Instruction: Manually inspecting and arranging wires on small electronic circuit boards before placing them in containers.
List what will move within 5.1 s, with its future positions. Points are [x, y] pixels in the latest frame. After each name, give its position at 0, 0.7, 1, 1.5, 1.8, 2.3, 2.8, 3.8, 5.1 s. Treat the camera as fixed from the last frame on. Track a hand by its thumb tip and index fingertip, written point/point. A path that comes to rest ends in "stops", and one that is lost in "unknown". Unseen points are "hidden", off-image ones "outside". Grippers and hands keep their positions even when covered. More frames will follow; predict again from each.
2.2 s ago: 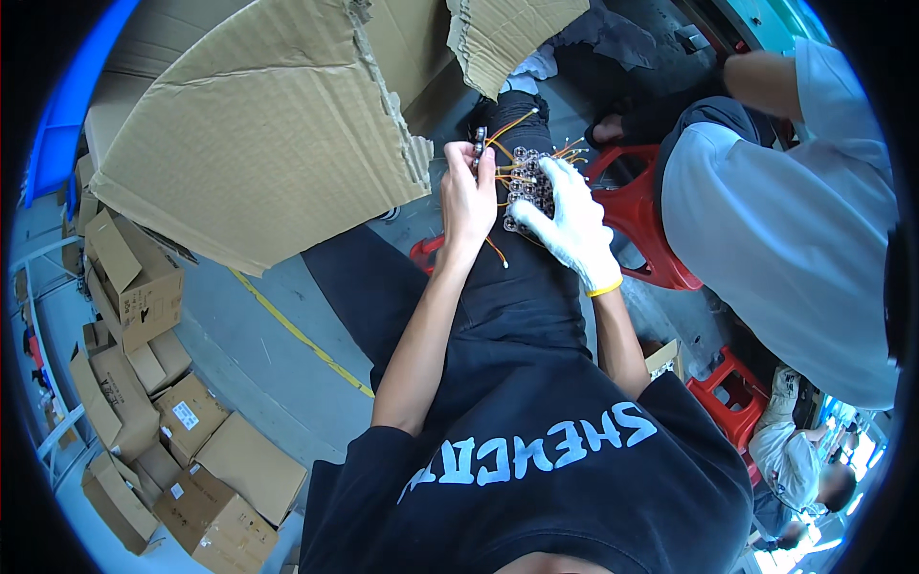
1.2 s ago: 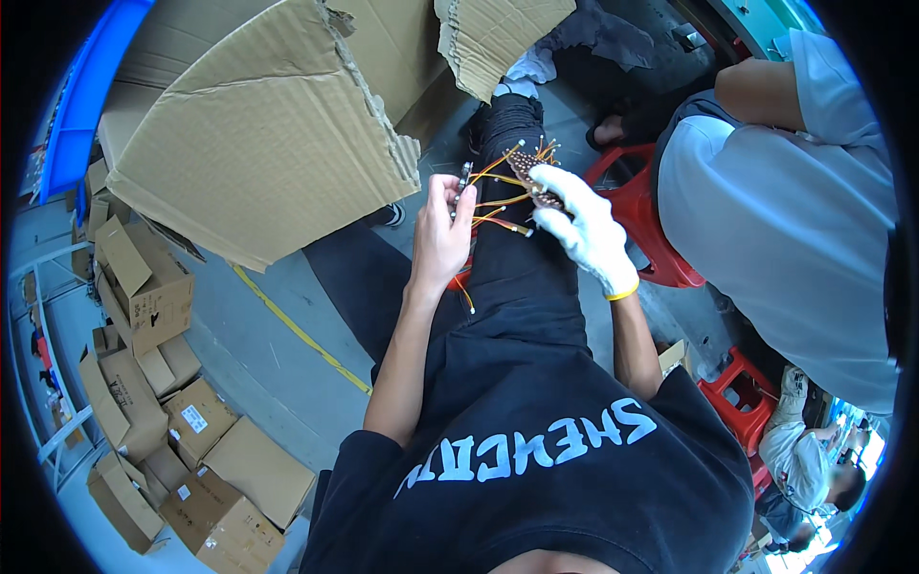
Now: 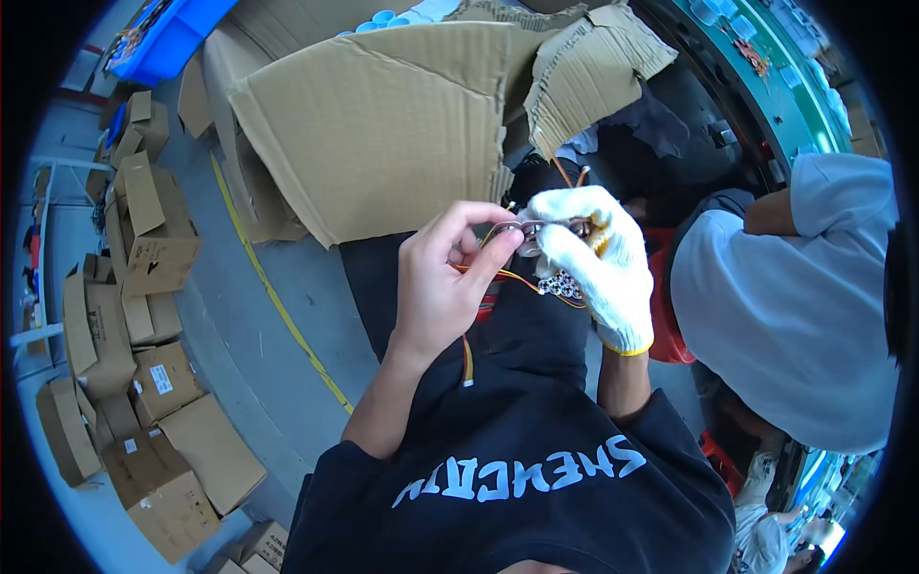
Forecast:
set of small round wired circuit boards: [528, 232] [464, 251] [478, 240] [485, 239] [483, 247] [499, 262] [485, 270] outside hidden
short strip of round wired circuit boards: hidden [545, 227] hidden hidden hidden hidden hidden [638, 217] [517, 181]
left hand: [516, 245]/[501, 224] [457, 194]/[493, 212] [501, 217]/[513, 225] [519, 225]/[515, 230] [476, 203]/[509, 216] [482, 189]/[520, 198] [501, 240]/[513, 257] unknown
right hand: [545, 235]/[544, 204] [552, 230]/[530, 199] [541, 227]/[530, 197] [551, 222]/[536, 198] [534, 225]/[524, 197] [506, 224]/[533, 190] [476, 305]/[528, 198] [622, 210]/[633, 203] [526, 191]/[514, 157]

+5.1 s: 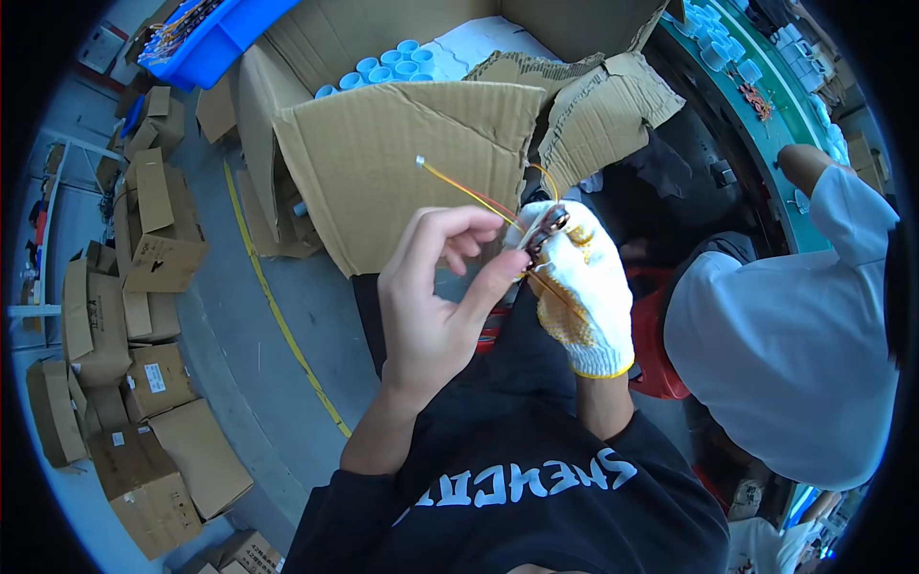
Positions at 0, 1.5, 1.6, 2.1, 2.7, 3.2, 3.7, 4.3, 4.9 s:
short strip of round wired circuit boards: [543, 234] [538, 263] [537, 261] [547, 256] [551, 274] [520, 265] [501, 266] [500, 281] [462, 268]
left hand: [506, 247]/[492, 228] [519, 236]/[519, 241] [517, 241]/[516, 247] [524, 249]/[527, 252] [510, 284]/[507, 260] [528, 273]/[516, 254] [484, 248]/[494, 249] [451, 240]/[495, 250] [437, 217]/[466, 254]
right hand: [549, 243]/[539, 209] [560, 247]/[544, 229] [558, 248]/[543, 229] [571, 242]/[548, 229] [566, 253]/[548, 245] [542, 279]/[536, 260] [522, 278]/[519, 257] [498, 302]/[508, 252] [548, 316]/[589, 256]

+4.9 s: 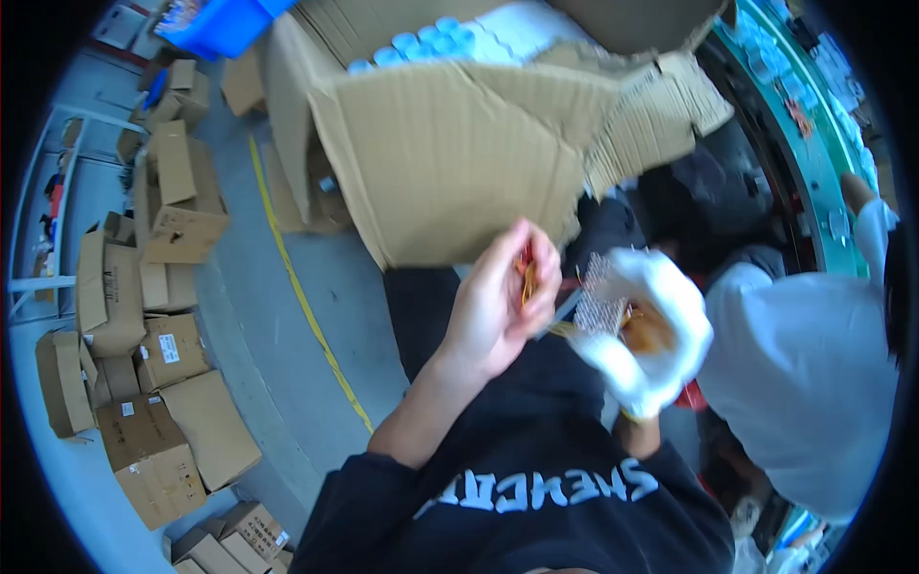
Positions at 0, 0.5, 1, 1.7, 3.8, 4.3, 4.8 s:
brown panel of round wired circuit boards: [600, 298] [607, 302] [609, 292] [636, 303] hidden hidden hidden
set of small round wired circuit boards: hidden hidden hidden hidden [618, 290] [610, 290] [604, 302]
left hand: [508, 219]/[533, 259] outside [332, 336]/[362, 287] [635, 251]/[631, 264] [551, 278]/[561, 271] [543, 281]/[550, 281] [542, 288]/[541, 278]
right hand: [604, 329]/[652, 276] [607, 307]/[644, 284] [614, 301]/[635, 280] [630, 286]/[645, 265] [598, 295]/[597, 259] [578, 295]/[579, 267] [560, 312]/[566, 277]

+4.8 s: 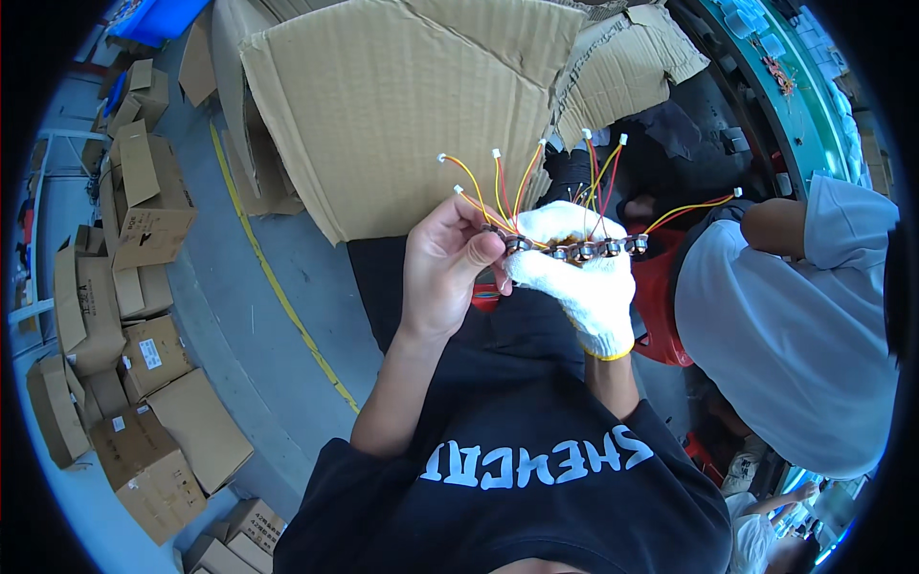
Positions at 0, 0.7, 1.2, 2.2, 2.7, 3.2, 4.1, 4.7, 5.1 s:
brown panel of round wired circuit boards: hidden hidden hidden hidden hidden hidden hidden [562, 236] [605, 223]
set of small round wired circuit boards: [572, 248] [573, 261] [566, 231] [551, 246] [535, 232] [529, 229] [500, 216] hidden hidden
left hand: [494, 237]/[493, 227] [448, 196]/[516, 213] [532, 236]/[533, 235] [504, 221]/[515, 240] [511, 214]/[522, 227] [523, 220]/[525, 227] [468, 175]/[509, 191] unknown
right hand: [519, 265]/[524, 223] [528, 262]/[537, 227] [557, 231]/[551, 214] [579, 218]/[555, 208] [553, 233]/[543, 210] [548, 242]/[551, 206] [523, 276]/[570, 187] [553, 269]/[597, 228] [598, 260]/[607, 231]

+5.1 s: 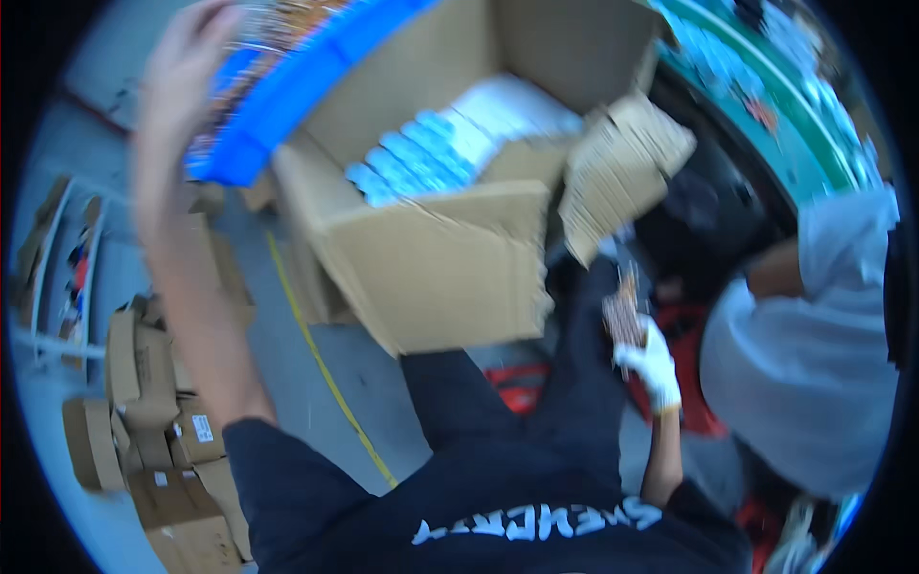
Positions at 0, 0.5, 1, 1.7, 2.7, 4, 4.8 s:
brown panel of round wired circuit boards: [622, 319] [603, 345] [598, 353] [607, 350] [589, 324] hidden hidden
set of small round wired circuit boards: hidden hidden hidden [580, 359] [514, 393] [559, 342] [559, 342]
left hand: [234, 34]/[234, 29] [588, 297]/[593, 304] [590, 300]/[593, 320] [572, 288]/[590, 312] [467, 339]/[503, 343] [479, 345]/[501, 342] [520, 336]/[530, 332]
right hand: [617, 354]/[625, 325] [591, 361]/[614, 333] [613, 334]/[610, 329] [617, 320]/[611, 319] [588, 334]/[615, 310] [529, 350]/[531, 318] [535, 342]/[536, 323]

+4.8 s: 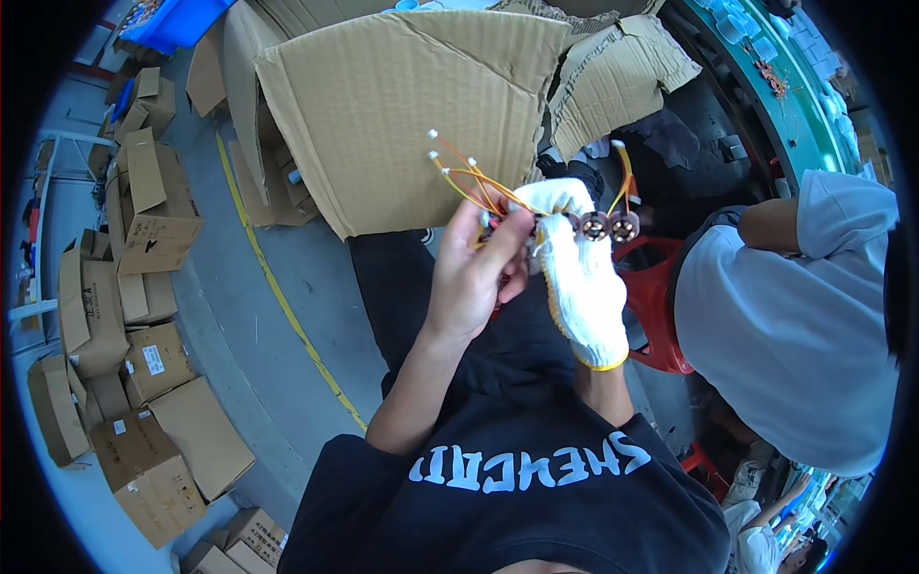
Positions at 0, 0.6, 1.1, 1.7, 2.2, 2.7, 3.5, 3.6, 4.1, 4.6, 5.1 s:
brown panel of round wired circuit boards: hidden hidden hidden hidden hidden [580, 241] [616, 207] [591, 221] [591, 242] [581, 252] [621, 280]
set of small round wired circuit boards: [560, 225] [538, 217] [530, 213] [518, 227] [509, 226] hidden hidden hidden hidden hidden hidden
strip of round wired circuit boards: hidden hidden hidden hidden hidden hidden hidden hidden hidden [565, 225] [606, 210]
left hand: [513, 211]/[523, 211] [505, 209]/[517, 206] [488, 197]/[517, 200] [491, 201]/[512, 219] [501, 198]/[522, 212] unknown
right hand: [532, 220]/[531, 201] [551, 216]/[538, 200] [552, 205]/[529, 196] [553, 209]/[538, 190] [524, 233]/[539, 185] [573, 273]/[617, 221] [609, 235]/[609, 224] [602, 242]/[599, 231] [598, 229]/[603, 212] [601, 218]/[599, 203] [613, 263]/[615, 247]

